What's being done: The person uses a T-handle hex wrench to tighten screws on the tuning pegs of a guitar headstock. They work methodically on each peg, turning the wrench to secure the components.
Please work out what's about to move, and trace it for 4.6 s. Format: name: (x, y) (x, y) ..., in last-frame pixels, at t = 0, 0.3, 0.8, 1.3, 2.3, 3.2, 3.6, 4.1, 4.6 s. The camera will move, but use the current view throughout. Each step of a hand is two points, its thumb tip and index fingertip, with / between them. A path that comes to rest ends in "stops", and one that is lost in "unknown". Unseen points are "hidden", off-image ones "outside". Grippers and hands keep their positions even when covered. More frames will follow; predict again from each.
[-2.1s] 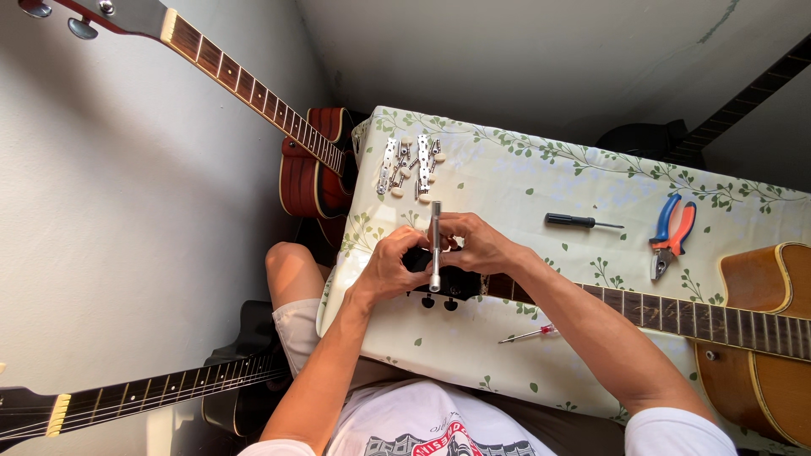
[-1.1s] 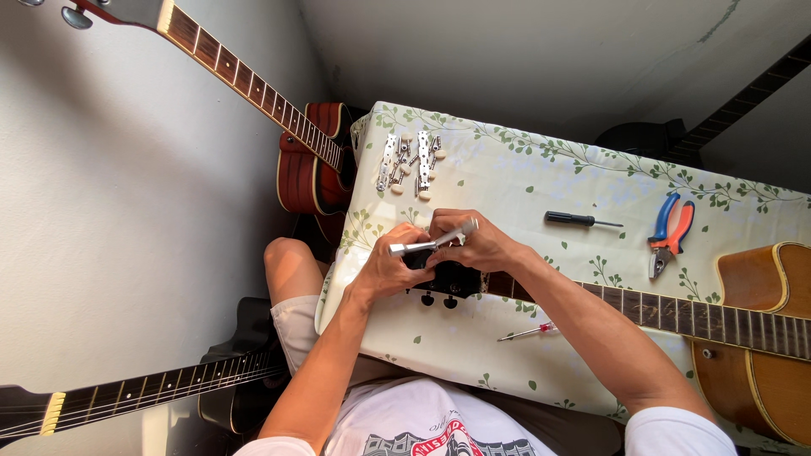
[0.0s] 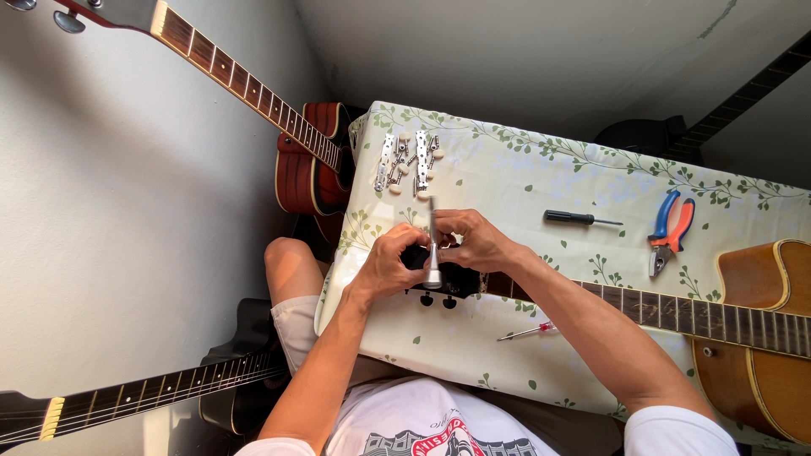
silver Y-shaped socket wrench: (433, 246) (432, 241) (442, 228) (435, 225) (440, 226) (436, 256) (432, 248) stops
right hand: (423, 261)/(439, 253) (423, 260)/(432, 254) (427, 247)/(431, 241) (433, 232)/(438, 230) (442, 228)/(445, 228) (455, 242)/(442, 258) (465, 242)/(439, 230) (432, 256)/(432, 250) (427, 259)/(433, 251)

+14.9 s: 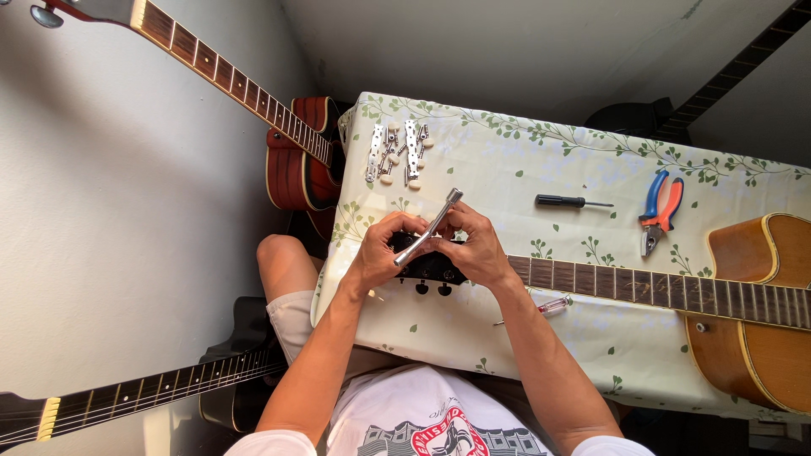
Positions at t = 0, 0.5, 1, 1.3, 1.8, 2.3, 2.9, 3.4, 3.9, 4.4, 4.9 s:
right hand: (421, 244)/(433, 236) (420, 243)/(431, 234) (420, 242)/(424, 236) (453, 218)/(468, 169) (454, 211)/(454, 199) (454, 214)/(453, 205) (452, 214)/(453, 210) (455, 225)/(458, 226) (453, 235)/(461, 245) (455, 225)/(462, 221) (455, 221)/(441, 235)

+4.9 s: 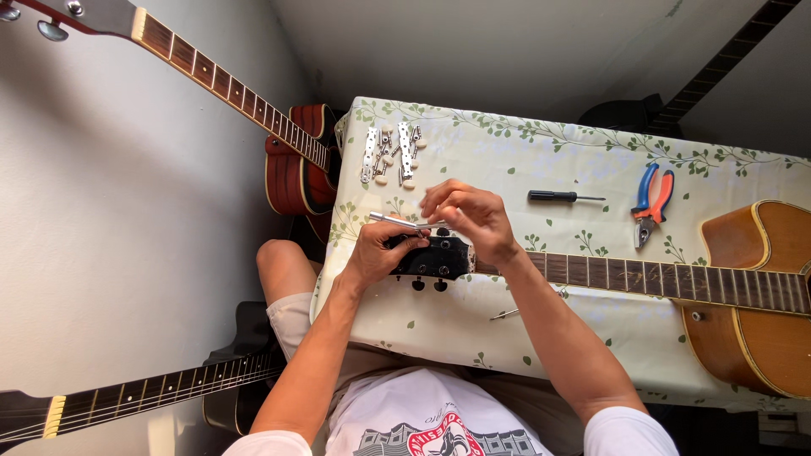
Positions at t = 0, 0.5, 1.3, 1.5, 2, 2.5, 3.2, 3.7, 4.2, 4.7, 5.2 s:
silver Y-shaped socket wrench: (418, 227) (411, 226) (409, 225) (409, 226) (408, 225) (408, 225) (409, 222) (409, 222) (409, 221) (408, 219) (398, 214)
left hand: (427, 240)/(425, 236) (421, 240)/(425, 238) (418, 242)/(420, 247) (418, 242)/(419, 248) (416, 241)/(416, 250) (416, 238)/(418, 248) (414, 237)/(415, 250) (408, 239)/(413, 252) (408, 241)/(412, 253) (413, 242)/(407, 254) (414, 231)/(416, 232)
right hand: (443, 212)/(431, 227) (423, 224)/(454, 241) (408, 226)/(447, 247) (408, 225)/(447, 248) (411, 225)/(446, 251) (414, 228)/(443, 258) (411, 228)/(434, 265) (410, 228)/(429, 265) (403, 228)/(416, 267) (402, 228)/(409, 264) (405, 217)/(401, 220)

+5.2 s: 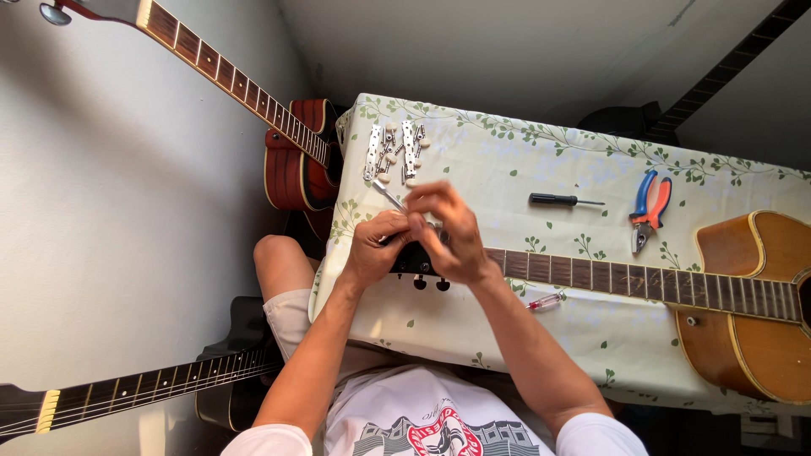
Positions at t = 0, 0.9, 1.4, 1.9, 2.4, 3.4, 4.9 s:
silver Y-shaped socket wrench: (405, 212) (395, 218) (406, 231) (399, 225) (397, 230) (401, 225) (394, 219)
left hand: (419, 229)/(422, 230) (401, 231)/(402, 227) (375, 210)/(377, 200) (372, 214)/(357, 185) (406, 236)/(406, 230) (408, 240)/(401, 232) (407, 237)/(400, 235)
right hand: (414, 215)/(410, 218) (416, 205)/(414, 204) (401, 239)/(405, 236) (399, 237)/(402, 235) (406, 245)/(411, 231) (395, 232)/(403, 230) (403, 228)/(398, 226)

